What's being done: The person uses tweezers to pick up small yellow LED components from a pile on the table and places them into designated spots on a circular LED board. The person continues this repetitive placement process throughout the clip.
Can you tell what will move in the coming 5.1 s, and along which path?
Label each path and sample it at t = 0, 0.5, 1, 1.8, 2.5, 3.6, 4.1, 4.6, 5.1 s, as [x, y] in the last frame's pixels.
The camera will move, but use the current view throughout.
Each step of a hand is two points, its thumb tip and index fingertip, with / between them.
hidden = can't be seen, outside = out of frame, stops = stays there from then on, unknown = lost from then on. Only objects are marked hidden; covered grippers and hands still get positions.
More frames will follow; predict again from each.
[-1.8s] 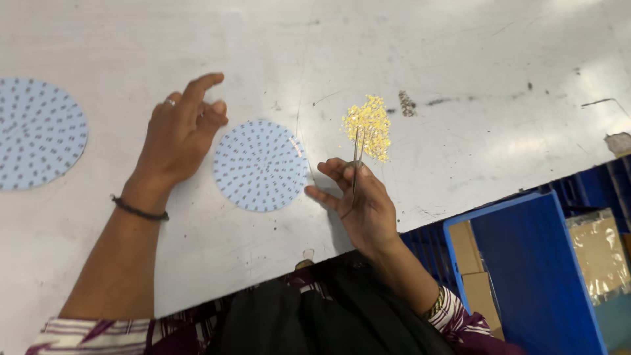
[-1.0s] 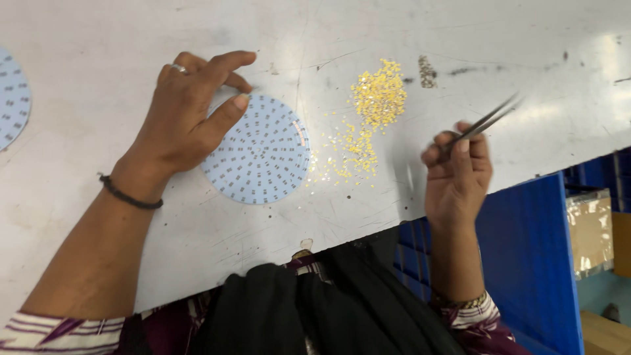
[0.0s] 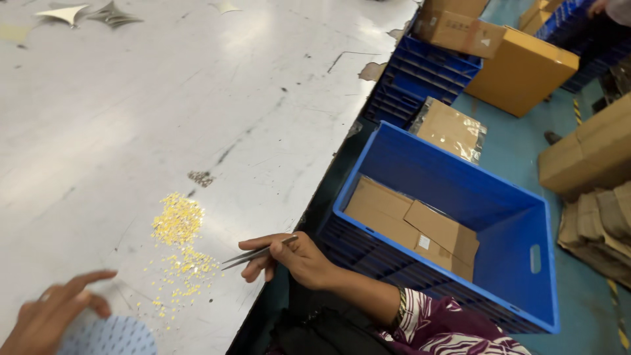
metal tweezers: [260, 252] [244, 258] [241, 290] [246, 279] [243, 327] [267, 326] [264, 306] [262, 305] outside
left hand: [83, 293]/[113, 273] [14, 306]/[10, 285] [135, 332]/[124, 296] [194, 327]/[188, 319] [82, 243]/[84, 250] [3, 331]/[37, 307] outside/[39, 333] outside/[29, 336] outside/[56, 331]
right hand: [272, 245]/[241, 245] [245, 261]/[232, 255] [228, 296]/[228, 293] [237, 286]/[229, 281] [239, 347]/[227, 341] [248, 331]/[252, 320] [246, 309]/[252, 298] [245, 308]/[250, 298] outside

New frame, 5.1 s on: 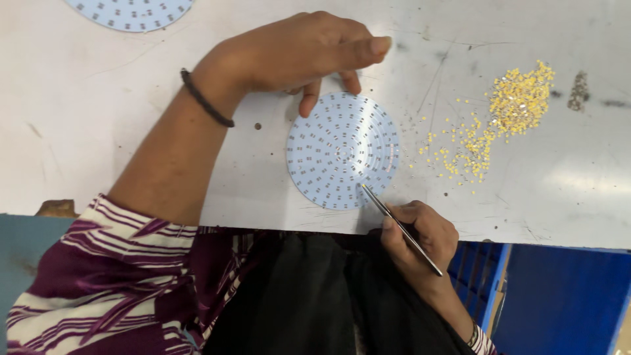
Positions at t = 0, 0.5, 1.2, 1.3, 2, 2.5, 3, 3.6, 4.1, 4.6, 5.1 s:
metal tweezers: [402, 230] [392, 213] [444, 210] [443, 214] [369, 202] [461, 200] [449, 198] [375, 212] [364, 207] [444, 199] [439, 196]
round pale blue LED board: [343, 151] [343, 151] [341, 155] [341, 153] [339, 162] [335, 168] stops
left hand: [384, 48]/[360, 64] [386, 55]/[364, 64] [387, 54]/[374, 69] [385, 56]/[371, 70] [395, 77]/[364, 90] [392, 92]/[382, 93] [390, 94]/[382, 93] [386, 93]/[369, 95] [386, 93]/[367, 92] [376, 86]/[369, 87] [373, 86]/[365, 86]
right hand: [386, 216]/[394, 214] [374, 201]/[383, 195] [431, 197]/[439, 191] [426, 200]/[435, 195] [352, 188]/[363, 185] [446, 181]/[453, 182] [435, 183]/[446, 183] [361, 196]/[371, 195] [351, 194]/[363, 191] [432, 182]/[441, 182] [425, 180]/[436, 177]

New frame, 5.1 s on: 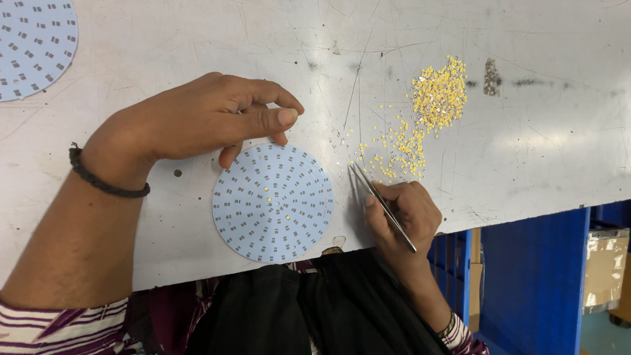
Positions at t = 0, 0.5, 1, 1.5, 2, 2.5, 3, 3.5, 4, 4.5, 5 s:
metal tweezers: [384, 207] [365, 229] [303, 221] [398, 196] [394, 191] [315, 231] [328, 230] [393, 192] [392, 188] [347, 244] [331, 242]
round pale blue LED board: [273, 202] [273, 202] [273, 202] [272, 203] [276, 203] [262, 211] [264, 214] [266, 206] stops
left hand: [291, 119]/[291, 113] [293, 119]/[291, 115] [301, 123]/[295, 115] [299, 122]/[292, 120] [303, 125]/[298, 119] [306, 145]/[300, 138] [307, 143]/[301, 132] [308, 144]/[306, 130] [304, 144]/[304, 128] [307, 143]/[300, 133] [308, 144]/[299, 135]
right hand: [368, 194]/[378, 189] [343, 209]/[352, 209] [285, 213]/[292, 205] [382, 180]/[388, 179] [380, 177]/[387, 175] [296, 225]/[300, 217] [312, 221]/[322, 213] [380, 180]/[387, 178] [377, 176]/[385, 172] [330, 239]/[339, 230] [311, 236]/[320, 227]

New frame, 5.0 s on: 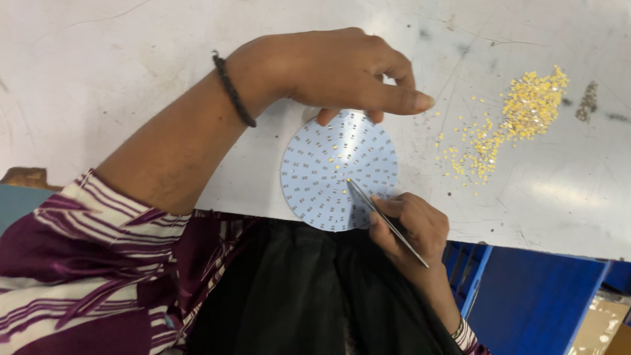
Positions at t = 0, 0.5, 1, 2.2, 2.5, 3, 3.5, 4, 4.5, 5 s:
metal tweezers: [388, 223] [469, 218] [463, 205] [382, 200] [371, 184] [502, 189] [475, 215] [467, 209] [467, 206] [389, 234]
left hand: [421, 113]/[393, 102] [409, 102]/[392, 89] [414, 104]/[400, 90] [421, 93]/[390, 81] [425, 99]/[393, 87] [422, 101]/[398, 92] [411, 106]/[396, 91] [412, 109]/[396, 94] [413, 108]/[399, 92] [419, 109]/[393, 95]
right hand: [368, 212]/[380, 205] [458, 200]/[463, 196] [452, 190]/[457, 187] [366, 188]/[374, 182] [350, 172]/[360, 167] [494, 167]/[494, 168] [462, 195]/[468, 194] [457, 192]/[464, 194] [455, 191]/[463, 190] [372, 218]/[385, 213]

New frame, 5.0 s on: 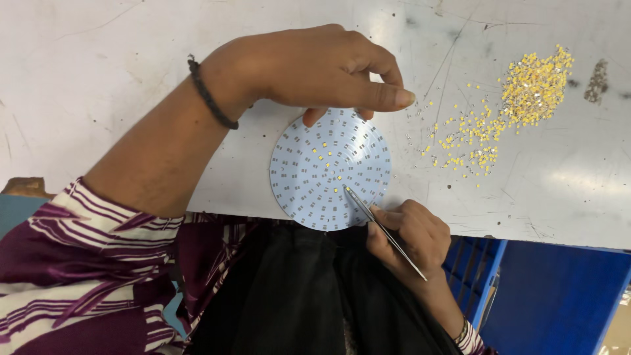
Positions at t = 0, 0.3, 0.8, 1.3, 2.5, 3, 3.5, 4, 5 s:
metal tweezers: [386, 234] [380, 236] [469, 214] [460, 214] [425, 205] [360, 194] [355, 194] [348, 201] [461, 214]
left hand: [402, 106]/[382, 93] [398, 106]/[380, 96] [405, 103]/[386, 90] [396, 102]/[383, 90] [409, 110]/[385, 102] [408, 112]/[382, 105] [407, 113]/[381, 104] [406, 112]/[381, 107] [399, 97]/[388, 94]
right hand: [369, 219]/[382, 213] [360, 221]/[374, 217] [456, 198]/[462, 195] [443, 198]/[453, 200] [407, 194]/[406, 190] [341, 185]/[347, 176] [339, 187]/[346, 175] [331, 187]/[344, 185] [450, 193]/[456, 193]

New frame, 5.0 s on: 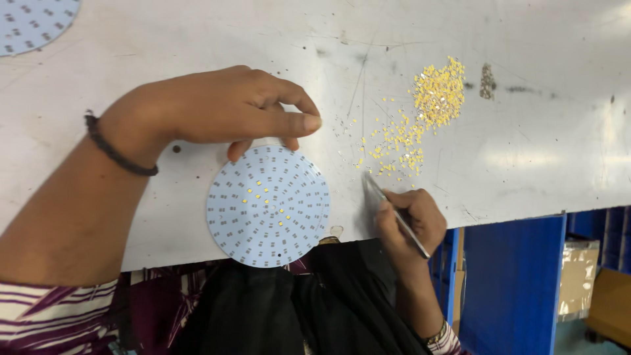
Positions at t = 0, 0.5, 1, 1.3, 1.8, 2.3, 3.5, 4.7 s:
metal tweezers: [398, 216] [384, 210] [387, 212] [338, 251] [336, 256] [451, 194] [394, 225] [400, 231]
left hand: [313, 127]/[310, 122] [305, 130]/[303, 122] [308, 124]/[304, 116] [309, 128]/[296, 115] [307, 128]/[294, 116] [317, 124]/[302, 110] [304, 125]/[305, 111] [301, 125]/[298, 109]
right hand: [385, 199]/[390, 198] [372, 195]/[379, 196] [371, 199]/[378, 196] [321, 239]/[330, 232] [315, 246]/[324, 237] [446, 177]/[453, 174] [378, 212]/[389, 210] [380, 219]/[391, 214]

